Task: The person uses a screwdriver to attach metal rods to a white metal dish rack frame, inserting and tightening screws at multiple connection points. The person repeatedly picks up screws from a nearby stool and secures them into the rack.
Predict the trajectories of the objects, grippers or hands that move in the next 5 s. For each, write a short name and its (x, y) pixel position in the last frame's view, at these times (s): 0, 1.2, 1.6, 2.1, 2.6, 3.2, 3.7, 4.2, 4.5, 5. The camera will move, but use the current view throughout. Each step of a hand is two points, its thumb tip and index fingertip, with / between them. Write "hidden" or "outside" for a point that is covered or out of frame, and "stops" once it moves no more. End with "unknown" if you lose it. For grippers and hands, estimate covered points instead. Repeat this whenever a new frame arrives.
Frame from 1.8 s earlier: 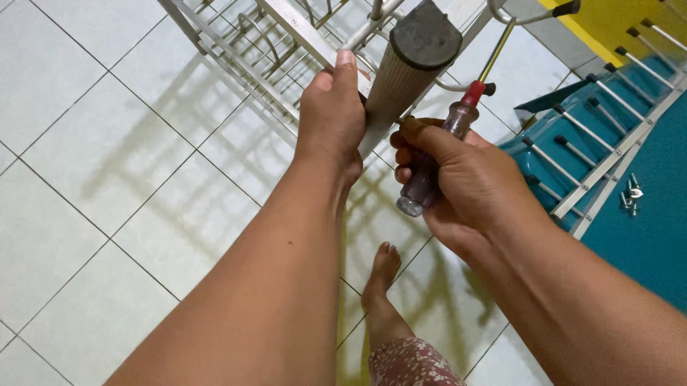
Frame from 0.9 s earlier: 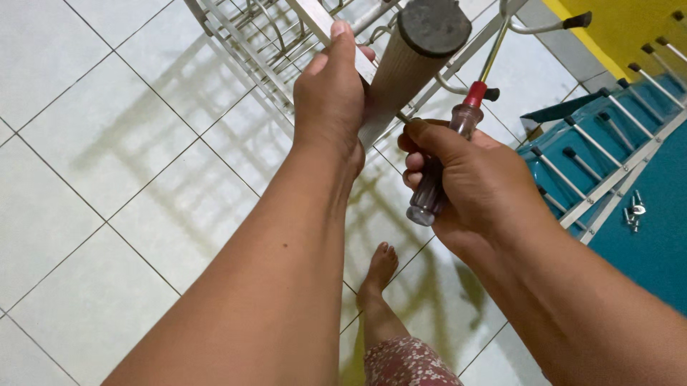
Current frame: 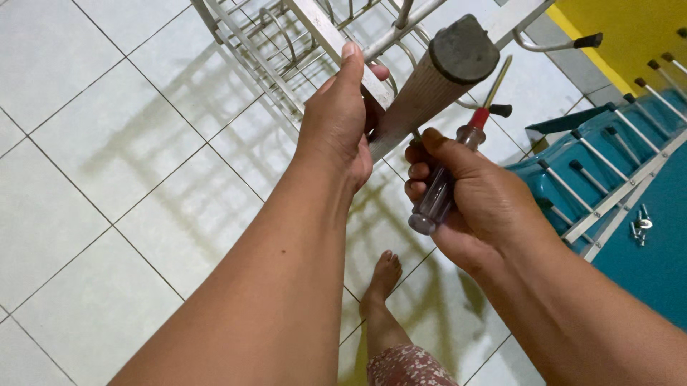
screwdriver with clear and red handle: (470, 135) (469, 133) (471, 131) (473, 122) (475, 116) (471, 122) (475, 116) (476, 122) (479, 115) (478, 117)
white metal dish rack: (356, 48) (354, 61) (353, 60) (354, 58) (354, 57) (355, 57) (356, 60) (368, 62) stops
left hand: (349, 43)/(386, 69) (347, 45)/(386, 78) (346, 42)/(384, 78) (345, 43)/(385, 79) (346, 41)/(386, 79) (344, 42)/(384, 77) (342, 35)/(380, 74) (338, 25)/(358, 79) (352, 25)/(367, 67) (356, 25)/(378, 66)
right hand: (430, 136)/(422, 140) (428, 142)/(424, 141) (425, 138)/(420, 144) (421, 135)/(425, 139) (420, 128)/(425, 134) (419, 138)/(426, 120) (421, 131)/(420, 128) (419, 133)/(423, 135) (423, 130)/(429, 132) (426, 124)/(424, 126)

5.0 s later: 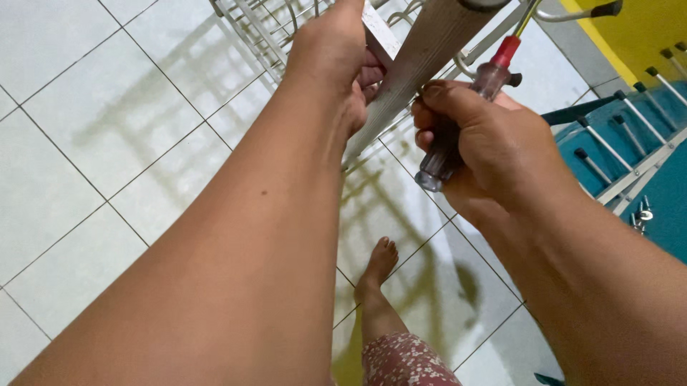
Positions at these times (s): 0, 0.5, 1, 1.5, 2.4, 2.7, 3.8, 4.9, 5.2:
screwdriver with clear and red handle: (491, 78) (495, 94) (489, 108) (486, 111) (483, 113) (474, 110) (482, 181) (470, 185) (469, 193)
white metal dish rack: (378, 27) (366, 9) (367, 1) outside outside outside (451, 14) (439, 14) (442, 17)
small metal screw: (420, 91) (427, 93) (430, 102) (424, 105) (433, 105) (433, 101) (399, 89) (388, 85) (402, 89)
left hand: outside/(384, 28) (398, 26)/(396, 38) (410, 49)/(396, 58) (410, 53)/(404, 62) (414, 55)/(405, 70) (415, 52)/(401, 63) (385, 31)/(385, 41) (365, 40)/(376, 37) (375, 43)/(385, 41)
right hand: (434, 87)/(431, 90) (444, 94)/(431, 102) (447, 106)/(438, 110) (444, 110)/(439, 111) (447, 114)/(438, 114) (446, 103)/(432, 111) (477, 201)/(482, 174) (471, 209)/(466, 187) (467, 210)/(461, 184)

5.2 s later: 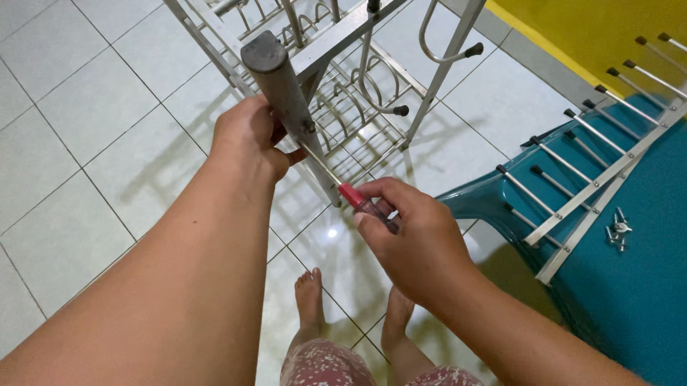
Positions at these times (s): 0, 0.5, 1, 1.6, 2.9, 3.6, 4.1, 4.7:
screwdriver with clear and red handle: (362, 205) (374, 197) (376, 196) (379, 188) stops
right hand: (357, 219)/(359, 198) (370, 209)/(370, 189) (369, 207)/(386, 212) (383, 187)/(386, 202) (396, 191)/(398, 199) (392, 193)/(400, 215) (406, 184)/(402, 204) (385, 208)/(403, 196)

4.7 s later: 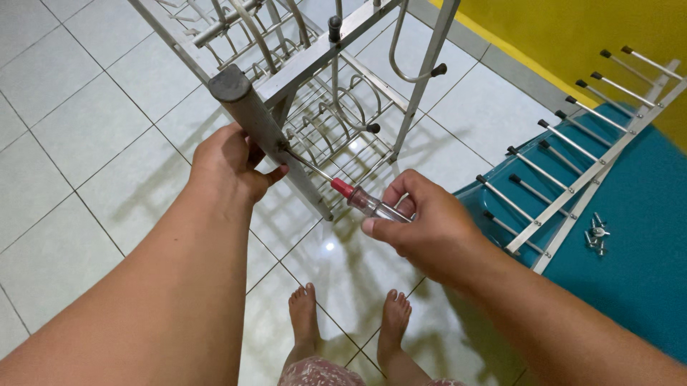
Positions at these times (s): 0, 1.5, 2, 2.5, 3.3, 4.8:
screwdriver with clear and red handle: (359, 198) (352, 197) (385, 204) (587, 227) outside outside
small metal screw: (283, 146) (283, 141) (301, 136) stops
small metal screw: hidden hidden hidden hidden (676, 209) (680, 122)
left hand: (249, 120)/(258, 118) (246, 118)/(260, 110) (318, 152)/(338, 160) (574, 167)/(568, 177) (669, 223)/(678, 199) (677, 117)/(666, 126)
right hand: (365, 222)/(383, 210) (360, 198)/(347, 189) (396, 210)/(380, 200) (576, 210)/(560, 213) outside outside/(673, 125)

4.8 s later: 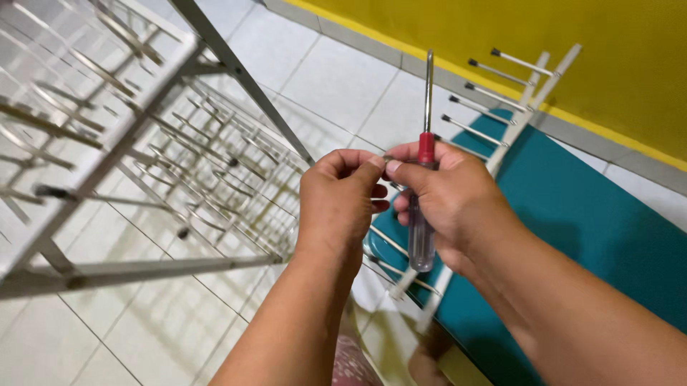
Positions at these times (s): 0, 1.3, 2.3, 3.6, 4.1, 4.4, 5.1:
screwdriver with clear and red handle: (425, 167) (229, 105) (230, 111) (224, 123) (224, 120) (230, 120) (226, 137)
white metal dish rack: (134, 150) outside (49, 117) (41, 121) (41, 113) (63, 116) (79, 95)
small metal screw: (386, 160) (200, 102) (200, 120) (193, 122) (193, 120) (201, 124) (195, 135)
left hand: (379, 158)/(380, 165) (189, 108)/(175, 95) (190, 123)/(196, 119) (169, 112)/(177, 111) (162, 103)/(175, 109) (168, 106)/(181, 115) (159, 105)/(167, 123)
right hand: (389, 168)/(388, 160) (205, 101)/(210, 98) (207, 118)/(208, 119) (201, 122)/(200, 130) (201, 123)/(201, 130) (207, 124)/(207, 129) (202, 134)/(200, 139)

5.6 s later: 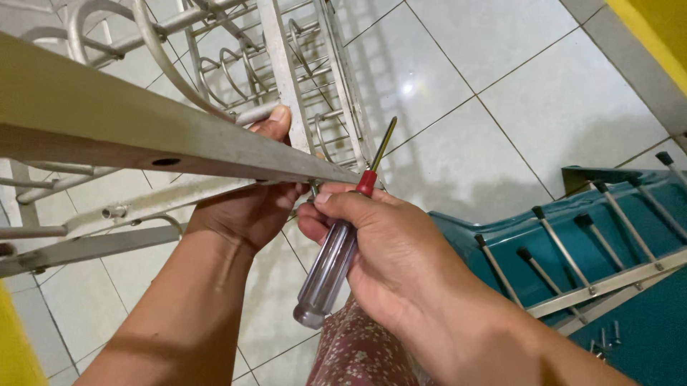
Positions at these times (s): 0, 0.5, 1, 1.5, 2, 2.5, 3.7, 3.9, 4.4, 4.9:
screwdriver with clear and red handle: (353, 210) (362, 212) (363, 204) (372, 209) (368, 209) (352, 214) stops
white metal dish rack: (177, 118) (190, 134) (185, 134) (182, 129) (151, 105) (144, 87) (156, 71) (159, 70) (165, 69) (166, 72)
small metal screw: (315, 188) (323, 192) (324, 182) (335, 184) (340, 179) (331, 171) (337, 174) (332, 176) (335, 175) (341, 173)
left hand: (282, 111)/(276, 130) (293, 121)/(288, 139) (290, 115)/(286, 126) (301, 139)/(308, 136) (303, 132)/(314, 141) (305, 121)/(318, 117) (304, 122)/(322, 116) (305, 123)/(322, 116) (308, 122)/(327, 115) (309, 124)/(328, 119)
right hand: (329, 191)/(327, 193) (339, 196)/(332, 197) (341, 187)/(333, 194) (347, 194)/(347, 188) (353, 175)/(348, 175) (339, 179)/(334, 179) (345, 181)/(336, 182) (337, 190)/(339, 183) (343, 183)/(338, 181) (350, 178)/(338, 182)

